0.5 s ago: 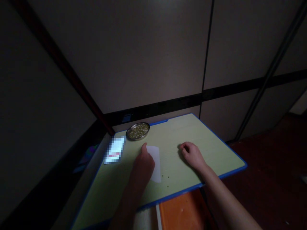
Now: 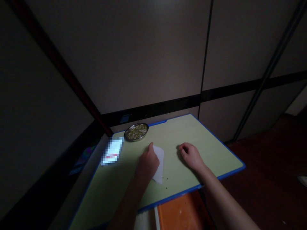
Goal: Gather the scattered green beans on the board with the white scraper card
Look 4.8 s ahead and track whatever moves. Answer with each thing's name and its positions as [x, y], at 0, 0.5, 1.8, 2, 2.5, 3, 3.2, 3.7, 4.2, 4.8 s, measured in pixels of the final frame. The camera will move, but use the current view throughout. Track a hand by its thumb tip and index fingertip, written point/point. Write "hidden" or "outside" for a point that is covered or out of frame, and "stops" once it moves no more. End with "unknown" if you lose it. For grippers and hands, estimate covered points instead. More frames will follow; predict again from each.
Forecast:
white scraper card: [159, 164] [165, 166] [163, 172] [141, 158] [135, 162] [151, 158] [160, 163] [162, 165] [163, 162] [165, 157]
left hand: [153, 155]/[152, 144] [165, 155]/[164, 149] [162, 158]/[158, 159] [134, 148]/[137, 150] [131, 157]/[130, 162] [118, 158]/[119, 160] [119, 164]/[121, 167] [119, 165]/[121, 168] stops
right hand: [182, 150]/[180, 150] [203, 146]/[201, 147] [210, 152]/[209, 151] [207, 150]/[205, 149] [151, 154]/[146, 144] [155, 157]/[156, 153] [164, 161]/[163, 159] [164, 162]/[162, 160] [165, 159]/[161, 155] [168, 155]/[164, 151]

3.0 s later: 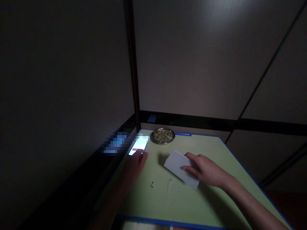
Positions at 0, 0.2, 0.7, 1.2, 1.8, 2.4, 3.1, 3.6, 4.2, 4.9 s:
white scraper card: [181, 169] [188, 179] [189, 181] [189, 179] [191, 174] [189, 171] [174, 166] [173, 167] [166, 170] [164, 181]
left hand: [148, 155]/[147, 157] [144, 160]/[143, 164] [143, 161]/[143, 165] [143, 162]/[143, 165] [142, 161]/[142, 166] [142, 161]/[143, 165] [142, 160]/[142, 165] [142, 161]/[143, 164] [142, 160]/[142, 160] [142, 159]/[142, 160]
right hand: [186, 170]/[185, 166] [193, 178]/[191, 175] [192, 179]/[189, 176] [193, 177]/[187, 170] [195, 173]/[190, 166] [194, 168]/[194, 169] [180, 164]/[180, 166] [179, 165]/[179, 167] [173, 165]/[166, 164] [167, 175]/[160, 171]

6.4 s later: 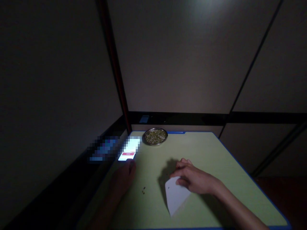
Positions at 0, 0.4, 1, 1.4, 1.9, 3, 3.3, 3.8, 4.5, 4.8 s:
white scraper card: [177, 194] [183, 181] [170, 191] [175, 200] [181, 201] [185, 205] [185, 205] [186, 206] [193, 194] [190, 199]
right hand: [178, 184]/[171, 183] [184, 173]/[174, 168] [166, 183]/[168, 177] [170, 190]/[172, 184] [177, 189]/[181, 185] [181, 191]/[187, 191] [182, 190]/[187, 191] [184, 192]/[189, 192] [194, 183]/[199, 186] [191, 187]/[197, 190]

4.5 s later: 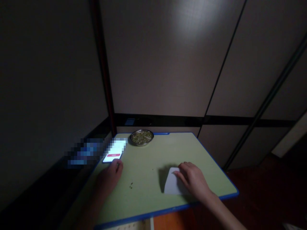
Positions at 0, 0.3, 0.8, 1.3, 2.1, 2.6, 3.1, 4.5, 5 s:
white scraper card: [176, 182] [173, 187] [172, 196] [173, 201] [172, 178] [165, 186] [166, 175] [134, 181] [129, 179]
scattered green beans: [131, 185] [131, 185] [131, 185] [131, 185] [131, 185] hidden hidden [128, 196] [126, 203]
left hand: [121, 165]/[121, 166] [121, 164]/[121, 166] [122, 164]/[121, 166] [121, 164]/[121, 165] [139, 163]/[139, 167] [154, 172]/[154, 175] [160, 170]/[164, 165] [141, 178]/[139, 170] [135, 171]/[130, 168]
right hand: [176, 173]/[180, 175] [174, 177]/[178, 179] [175, 188]/[180, 191] [178, 196]/[183, 200] [180, 175]/[177, 170] [174, 173]/[175, 172] [171, 167]/[170, 171] [188, 182]/[188, 180] [189, 181]/[189, 179]

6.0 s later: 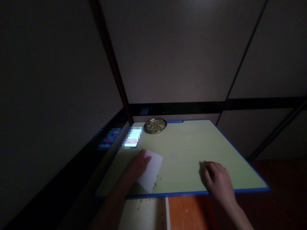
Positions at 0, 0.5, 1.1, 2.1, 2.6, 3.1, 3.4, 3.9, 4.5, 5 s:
white scraper card: [150, 171] [168, 172] [181, 181] [176, 164] [185, 143] [193, 127] [181, 116] [177, 117] [176, 120] [176, 121]
round metal dish of green beans: [155, 126] [155, 126] [155, 126] [155, 126] [154, 127] [161, 130] [167, 132] [169, 130] stops
scattered green beans: [156, 183] [171, 185] hidden hidden hidden hidden hidden hidden hidden hidden
left hand: [149, 157]/[147, 156] [168, 158]/[166, 158] [184, 167]/[183, 166] [171, 150]/[168, 151] [151, 128]/[151, 132] [157, 129]/[155, 132] [159, 132]/[159, 132] [162, 129]/[162, 129] [164, 127]/[162, 127] [163, 126]/[163, 126]
right hand: [204, 169]/[204, 166] [204, 169]/[204, 167] [213, 167]/[211, 167] [182, 164]/[182, 164] unknown

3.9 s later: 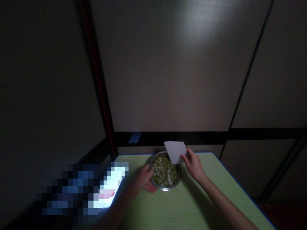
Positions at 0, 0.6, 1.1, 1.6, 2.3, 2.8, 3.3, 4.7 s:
round metal dish of green beans: [165, 171] [165, 167] [165, 166] stops
left hand: [155, 170]/[156, 168] [158, 165]/[156, 163] [157, 164]/[158, 162] [157, 161]/[158, 160] stops
right hand: [182, 155]/[182, 155] [180, 159]/[181, 160] [180, 160]/[180, 159] [179, 160]/[179, 159] [180, 161]/[179, 157] stops

